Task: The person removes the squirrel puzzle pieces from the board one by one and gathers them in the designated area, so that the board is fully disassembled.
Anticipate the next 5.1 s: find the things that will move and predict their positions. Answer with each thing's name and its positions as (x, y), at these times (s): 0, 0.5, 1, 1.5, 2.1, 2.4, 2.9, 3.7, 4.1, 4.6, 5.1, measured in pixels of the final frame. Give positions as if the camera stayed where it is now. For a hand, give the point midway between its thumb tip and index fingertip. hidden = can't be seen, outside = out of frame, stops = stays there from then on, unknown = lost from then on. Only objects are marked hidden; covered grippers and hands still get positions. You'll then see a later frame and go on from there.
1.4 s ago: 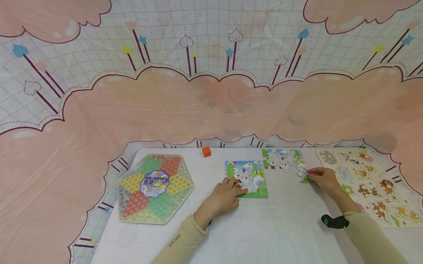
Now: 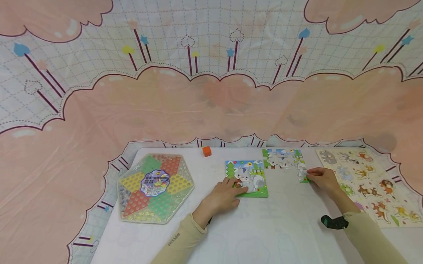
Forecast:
left hand: (239, 194) (237, 190) (232, 187) (231, 186) (230, 187) (230, 186) (228, 185) (227, 184) unknown
right hand: (303, 174) (302, 172) (301, 169) (300, 171) (286, 172) (272, 174) (254, 180) (247, 187) (247, 186) (249, 183) (252, 181)

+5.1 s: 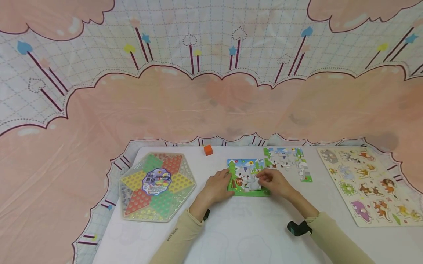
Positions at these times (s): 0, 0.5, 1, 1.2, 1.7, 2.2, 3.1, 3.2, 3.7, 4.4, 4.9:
grey-white squirrel body puzzle piece: (254, 185) (258, 183) (261, 182) (262, 182) (265, 179) (271, 178) (285, 176) (287, 176) stops
right hand: (253, 180) (257, 178) (260, 177) (261, 177) (265, 175) (271, 174) (285, 171) (286, 171) (290, 171) stops

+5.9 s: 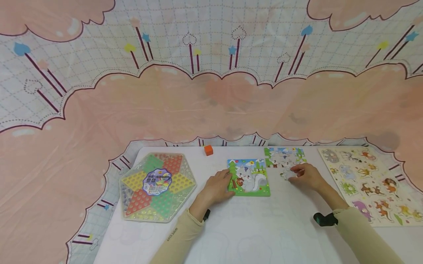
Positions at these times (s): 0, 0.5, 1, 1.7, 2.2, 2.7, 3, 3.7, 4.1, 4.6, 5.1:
right hand: (284, 176) (285, 177) (284, 172) (259, 172) (242, 176) (232, 182) (232, 184) (232, 185) (233, 184) (234, 180) (238, 174)

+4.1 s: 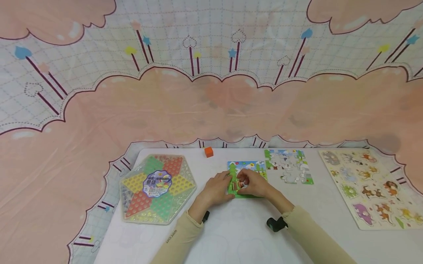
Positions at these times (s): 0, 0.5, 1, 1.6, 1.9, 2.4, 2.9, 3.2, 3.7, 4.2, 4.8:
green puzzle piece with tree trunk and acorn: (239, 185) (239, 184) (242, 183) (248, 181) (255, 179) (264, 175) (272, 174) (275, 175) (276, 176) (275, 176) hidden
right hand: (233, 186) (235, 182) (238, 176) (246, 174) (252, 172) (262, 169) (270, 168) (272, 168) (272, 171) (271, 171) unknown

